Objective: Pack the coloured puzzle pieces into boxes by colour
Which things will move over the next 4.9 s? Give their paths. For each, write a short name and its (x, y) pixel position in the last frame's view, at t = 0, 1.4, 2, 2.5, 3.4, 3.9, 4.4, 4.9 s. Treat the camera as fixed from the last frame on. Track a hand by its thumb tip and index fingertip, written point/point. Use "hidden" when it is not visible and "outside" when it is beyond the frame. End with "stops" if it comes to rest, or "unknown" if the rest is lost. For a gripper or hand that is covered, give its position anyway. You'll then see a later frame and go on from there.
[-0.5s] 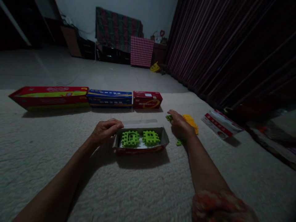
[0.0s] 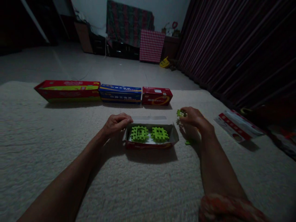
green lattice puzzle piece: (189, 142) (189, 142) (190, 143) (178, 132) (162, 137) stops
left hand: (130, 120)/(131, 124) (131, 122)/(131, 125) (131, 123)/(131, 125) (130, 123)/(131, 126) (120, 119)/(122, 118) (115, 132)/(118, 124) (131, 130)/(131, 122) (130, 129)/(125, 110)

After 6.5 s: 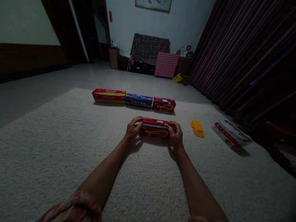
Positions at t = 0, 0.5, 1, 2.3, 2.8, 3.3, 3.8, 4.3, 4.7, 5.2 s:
red cardboard box with gold swirl: (155, 128) (155, 128) (155, 128) (154, 129) (156, 128) (156, 128) (153, 128) (156, 128) (168, 121) (187, 109)
left hand: (142, 122)/(144, 120) (142, 121)/(144, 119) (142, 121)/(144, 120) (142, 122)/(143, 124) (143, 124)/(144, 122) (140, 122)/(141, 120) (137, 121)/(138, 120) (144, 124)/(146, 122) (159, 118)/(160, 116) (177, 112)/(179, 109)
right hand: (170, 127)/(170, 124) (169, 127)/(169, 126) (169, 128)/(169, 126) (168, 128)/(168, 128) (153, 133)/(150, 126) (153, 133)/(149, 127) (158, 132)/(156, 125) (169, 133)/(168, 126) (180, 123)/(178, 118) (199, 111)/(196, 106)

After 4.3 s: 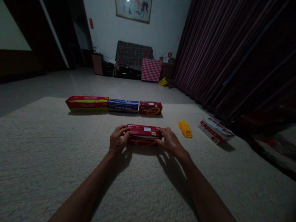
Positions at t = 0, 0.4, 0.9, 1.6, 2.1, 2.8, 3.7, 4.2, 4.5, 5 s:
red cardboard box with gold swirl: (144, 134) (156, 125) (173, 111) stops
white and red cardboard box: (216, 131) (216, 131) (216, 131) (216, 131) (216, 131) (214, 131) (165, 147) (153, 147) stops
left hand: (129, 132)/(131, 130) (145, 123)/(147, 121) (164, 114)/(166, 111) (170, 113)/(172, 111) (178, 117)/(184, 112) (205, 130)/(209, 124) (153, 145)/(157, 137) (144, 147)/(145, 141) (145, 146)/(146, 135) (145, 147)/(147, 133)
right hand: (158, 139)/(156, 131) (168, 126)/(166, 121) (185, 111)/(181, 106) (185, 112)/(184, 108) (193, 116)/(193, 110) (216, 141)/(220, 130) (176, 156)/(171, 145) (166, 155)/(163, 150) unknown

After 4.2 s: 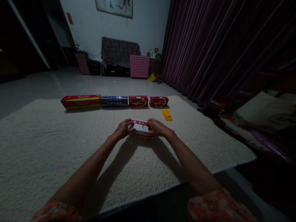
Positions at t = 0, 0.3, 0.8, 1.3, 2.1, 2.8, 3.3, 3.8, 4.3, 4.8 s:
left hand: (134, 129)/(134, 125) (134, 128)/(135, 121) (134, 128)/(136, 119) (133, 127)/(136, 116) (133, 115)/(135, 117) (141, 120)/(142, 119) (140, 125)/(143, 119) (133, 121)/(139, 117) (131, 125)/(135, 123) (132, 122)/(136, 118)

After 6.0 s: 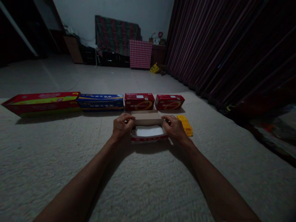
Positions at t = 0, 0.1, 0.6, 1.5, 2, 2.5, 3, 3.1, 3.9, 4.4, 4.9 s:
yellow puzzle piece with square hole: hidden hidden hidden (188, 130) (165, 121) (151, 124) (142, 132) (142, 132) (140, 132) (143, 132) (143, 132)
right hand: (165, 122)/(160, 117) (165, 122)/(161, 117) (176, 116)/(173, 115) (184, 131)/(191, 126) (162, 125)/(166, 117) (149, 125)/(153, 120) (147, 123)/(149, 123) (149, 123)/(149, 126) (143, 127)/(141, 128) (163, 111)/(161, 112) (182, 129)/(189, 125)

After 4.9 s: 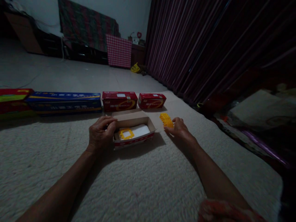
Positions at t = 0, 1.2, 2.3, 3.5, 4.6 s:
solid yellow puzzle piece: (169, 125) (139, 126) (140, 131) stops
right hand: (166, 127)/(172, 122) (136, 127)/(141, 121) (149, 121)/(146, 125) (143, 128)/(144, 133) (143, 132)/(140, 129)

